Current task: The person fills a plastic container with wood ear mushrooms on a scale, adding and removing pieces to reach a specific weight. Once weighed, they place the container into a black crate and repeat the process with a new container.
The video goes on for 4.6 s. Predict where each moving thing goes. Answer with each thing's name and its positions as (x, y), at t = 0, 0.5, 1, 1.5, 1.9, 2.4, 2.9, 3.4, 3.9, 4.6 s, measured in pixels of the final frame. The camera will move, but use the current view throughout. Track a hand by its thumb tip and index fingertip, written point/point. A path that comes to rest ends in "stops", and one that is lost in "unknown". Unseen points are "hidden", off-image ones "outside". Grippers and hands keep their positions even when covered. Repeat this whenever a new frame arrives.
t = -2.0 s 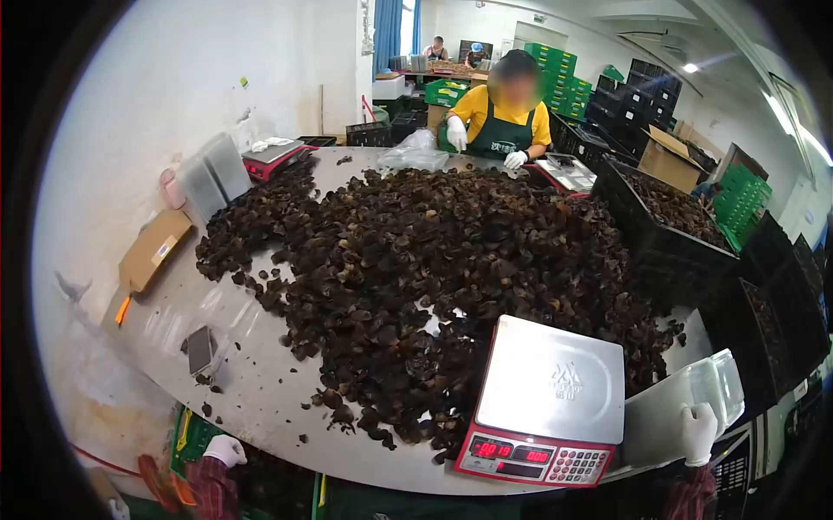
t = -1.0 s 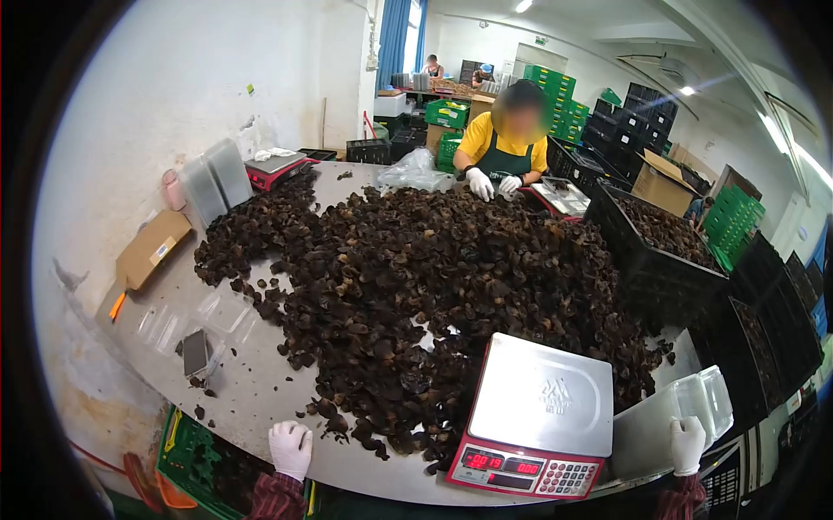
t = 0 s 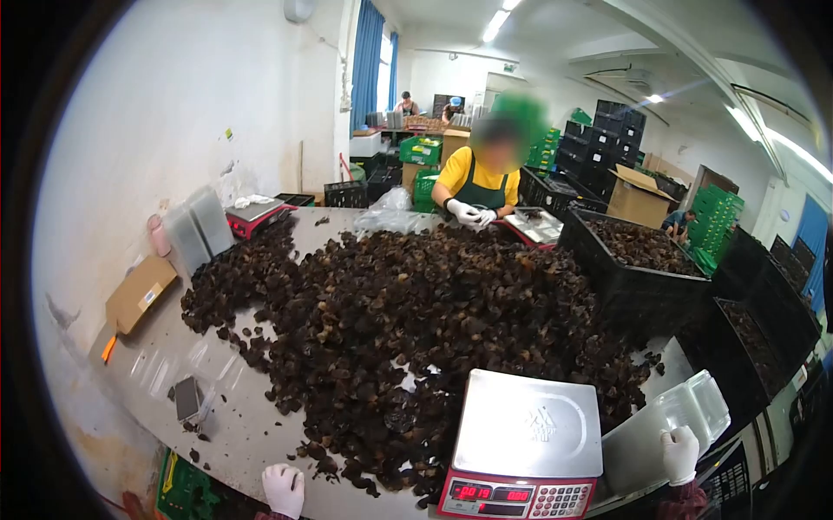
clear plastic clamshell container: (696, 407) (694, 408) (689, 413) (695, 389) (517, 419) (533, 423) (525, 426) (530, 424) (530, 424) (503, 420)
wood ear mushroom piece: hidden hidden hidden hidden hidden hidden (331, 327) (267, 407) hidden hidden
left hand: (301, 478)/(297, 476) (300, 475)/(297, 475) (300, 475)/(296, 473) (298, 474)/(294, 472) (296, 469)/(294, 460) (377, 400)/(388, 397) (324, 335)/(333, 323) (268, 411)/(275, 401) (366, 441)/(374, 410) (475, 407)/(482, 393)
right hand: (663, 435)/(671, 441) (668, 431)/(673, 440) (674, 441)/(677, 443) (685, 420)/(693, 432) (505, 489)/(525, 477) (585, 459)/(586, 468) (577, 451)/(581, 452) (579, 453)/(580, 461) (558, 453)/(560, 453) (546, 440)/(544, 443)

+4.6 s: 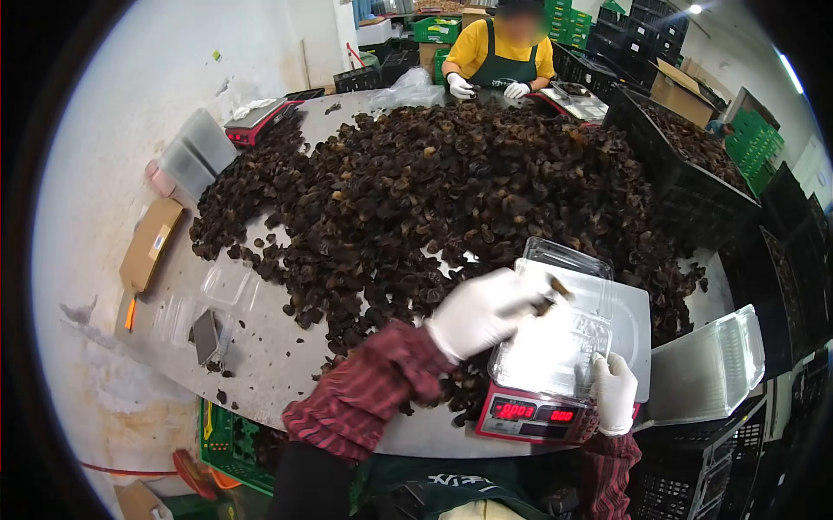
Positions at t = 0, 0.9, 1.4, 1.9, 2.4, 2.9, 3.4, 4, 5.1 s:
handful of wood ear mushrooms: (544, 298) (547, 354) (547, 354) (547, 354) (547, 354) hidden hidden hidden hidden
handful of wood ear mushrooms: hidden hidden hidden hidden (476, 304) (541, 348) hidden hidden hidden
left hand: (529, 316)/(539, 298) (447, 300)/(449, 291) (246, 409)/(245, 398) (428, 296)/(428, 268) (459, 302)/(474, 288) (458, 350)/(466, 321) (428, 340)/(428, 330) (471, 363)/(480, 342) (420, 336)/(429, 316)
right hand: (600, 356)/(595, 357) (621, 362)/(615, 369) (612, 360)/(615, 353) (596, 354)/(602, 347) (607, 361)/(614, 355) (620, 361)/(620, 362) (582, 379)/(604, 360) (612, 364)/(614, 360) (629, 381)/(629, 381)

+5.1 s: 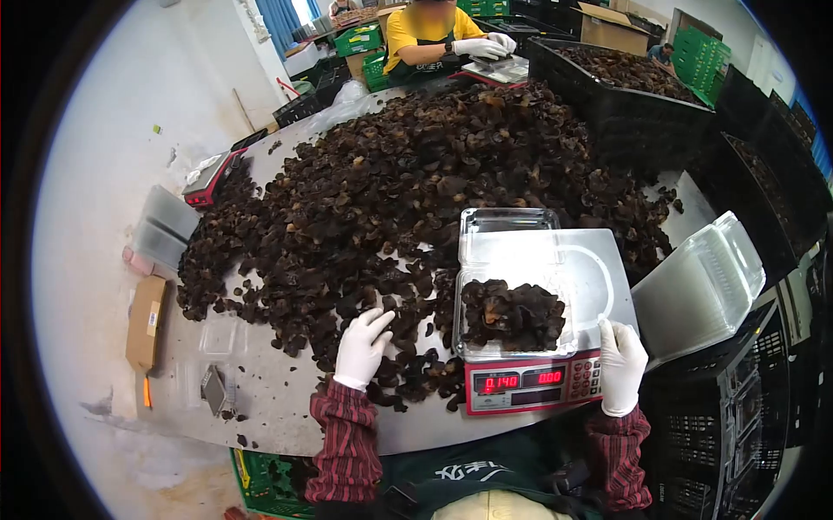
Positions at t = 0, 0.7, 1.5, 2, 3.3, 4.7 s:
handful of wood ear mushrooms: hidden (459, 273) (509, 290) (509, 290) hidden hidden
left hand: (388, 334)/(390, 313) (459, 287)/(466, 285) (448, 301)/(455, 281) (431, 377)/(432, 357) (515, 301)/(525, 277) (515, 293)/(517, 260)
right hand: (603, 326)/(604, 326) (595, 332)/(594, 331) (600, 331)/(599, 334) (598, 331)/(597, 334) (594, 336)/(595, 339) (572, 337)/(567, 353)

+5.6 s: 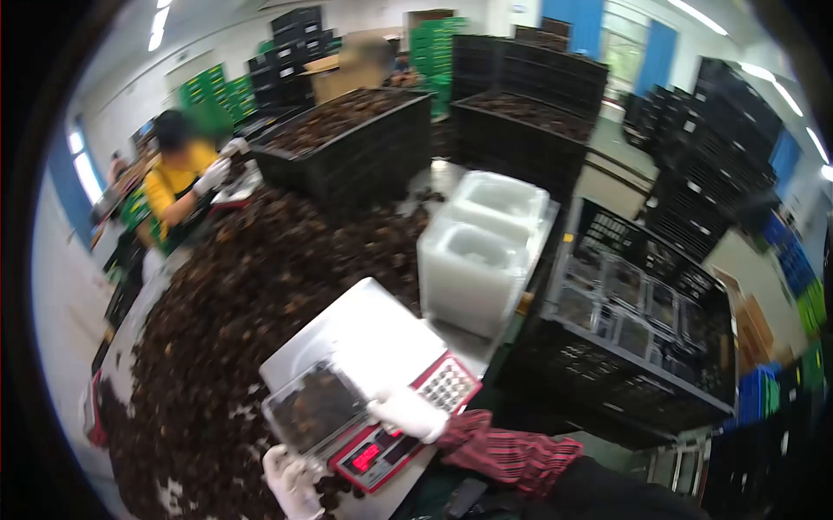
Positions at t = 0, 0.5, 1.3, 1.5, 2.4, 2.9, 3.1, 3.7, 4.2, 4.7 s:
clear plastic clamshell container: (316, 408) (583, 308) hidden hidden hidden hidden hidden hidden hidden hidden
wood ear mushroom piece: hidden hidden hidden hidden hidden hidden hidden hidden (186, 384) (214, 491)
left hand: (299, 466)/(284, 446) (331, 464)/(311, 438) (322, 477)/(319, 468) (327, 480)/(321, 468) (241, 441)/(224, 423) (220, 423)/(217, 423) (204, 428)/(201, 425) (184, 384)/(177, 375) (185, 387)/(184, 379) (214, 488)/(211, 480)
right hand: (370, 408)/(373, 416) (637, 306)/(637, 310) (658, 346)/(674, 345) (597, 244)/(605, 249) (470, 250)/(487, 254) (473, 253)/(488, 254) (476, 253)/(488, 253) (473, 256)/(487, 257) (472, 256)/(487, 258) (465, 256)/(480, 259)

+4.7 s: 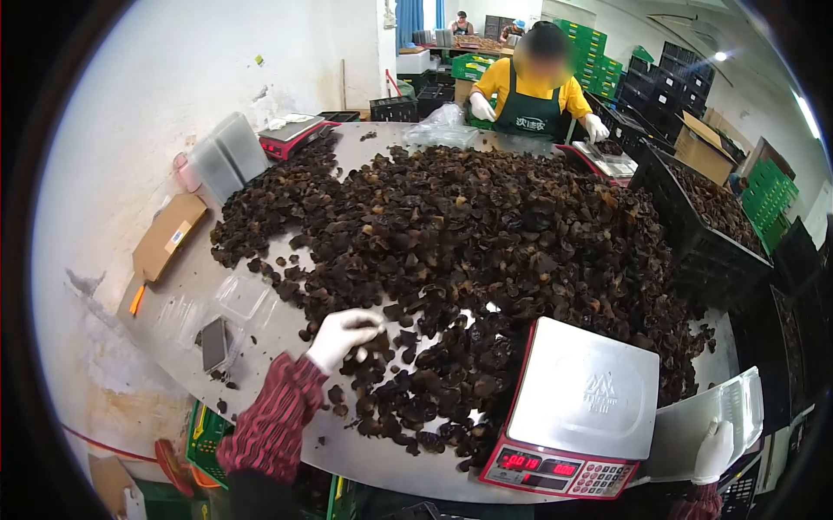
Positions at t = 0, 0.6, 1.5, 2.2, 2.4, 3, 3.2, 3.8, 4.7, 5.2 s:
left hand: (373, 333)/(378, 323) (287, 428)/(288, 416) (421, 355)/(434, 333) (477, 335)/(499, 330) (426, 302)/(441, 295) (453, 379)/(460, 375) (485, 375)/(501, 355) (476, 362)/(483, 355) (265, 475)/(265, 464) (357, 409)/(360, 395)

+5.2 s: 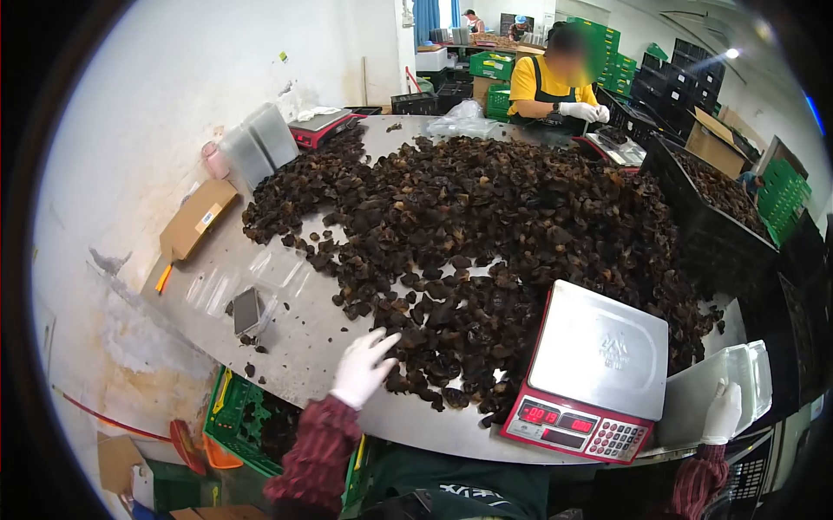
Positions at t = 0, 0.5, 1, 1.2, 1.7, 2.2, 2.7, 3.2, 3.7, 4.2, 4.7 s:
wood ear mushroom piece: hidden hidden hidden hidden hidden hidden hidden hidden (377, 245) (374, 262) hidden
left hand: (388, 359)/(392, 345) (412, 280)/(412, 258) (434, 289)/(445, 264) (406, 243)/(397, 222) (473, 319)/(479, 308) (383, 259)/(375, 258) (361, 237)/(364, 236) (409, 261)/(421, 243) (381, 235)/(377, 239) (375, 267)/(375, 270) (280, 433)/(271, 422)

